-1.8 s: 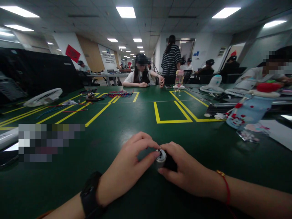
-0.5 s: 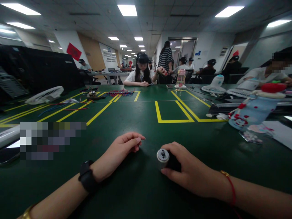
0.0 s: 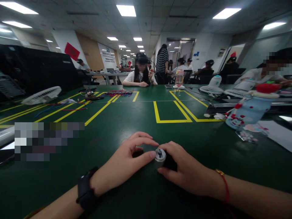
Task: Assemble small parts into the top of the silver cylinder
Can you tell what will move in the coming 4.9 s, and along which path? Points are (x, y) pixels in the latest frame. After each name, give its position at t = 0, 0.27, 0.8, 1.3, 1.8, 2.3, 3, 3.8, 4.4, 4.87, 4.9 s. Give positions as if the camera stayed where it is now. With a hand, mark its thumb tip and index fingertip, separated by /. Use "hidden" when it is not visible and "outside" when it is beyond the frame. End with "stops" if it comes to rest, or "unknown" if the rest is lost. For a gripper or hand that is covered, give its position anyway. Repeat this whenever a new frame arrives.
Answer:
small dark metal ring: (160, 152) (161, 151) (155, 145) (149, 165) (148, 165) (148, 165) (159, 149) (160, 153) stops
left hand: (154, 152)/(159, 147) (160, 152)/(163, 152) (152, 146)/(156, 146) (149, 168)/(151, 164) (130, 132)/(133, 132) (143, 167)/(146, 159) (154, 150)/(158, 149) (140, 137)/(143, 141) (139, 137)/(142, 140) (155, 153)/(160, 146) (156, 154)/(160, 147)

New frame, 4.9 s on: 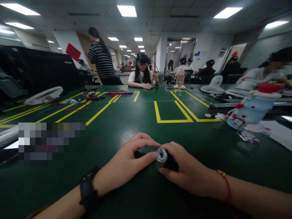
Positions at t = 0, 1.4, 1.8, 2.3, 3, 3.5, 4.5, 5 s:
small dark metal ring: (162, 153) (162, 153) (162, 153) (162, 153) (153, 153) (161, 153) stops
left hand: (157, 153)/(161, 147) (146, 155)/(152, 152) (136, 134)/(140, 134) (140, 151)/(145, 147) (152, 156)/(156, 154) (158, 153)/(167, 153) (139, 142)/(144, 140) (140, 144)/(145, 135)

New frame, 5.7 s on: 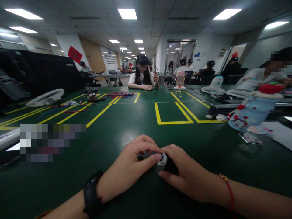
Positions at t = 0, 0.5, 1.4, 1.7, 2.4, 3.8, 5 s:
small dark metal ring: (162, 155) (150, 164) (149, 167) (149, 167) (163, 154) (162, 156) (157, 148)
left hand: (160, 155)/(164, 155) (148, 165)/(152, 164) (141, 153)/(144, 149) (150, 170)/(152, 165) (159, 154)/(169, 151) (141, 141)/(144, 142) (155, 149)/(158, 151)

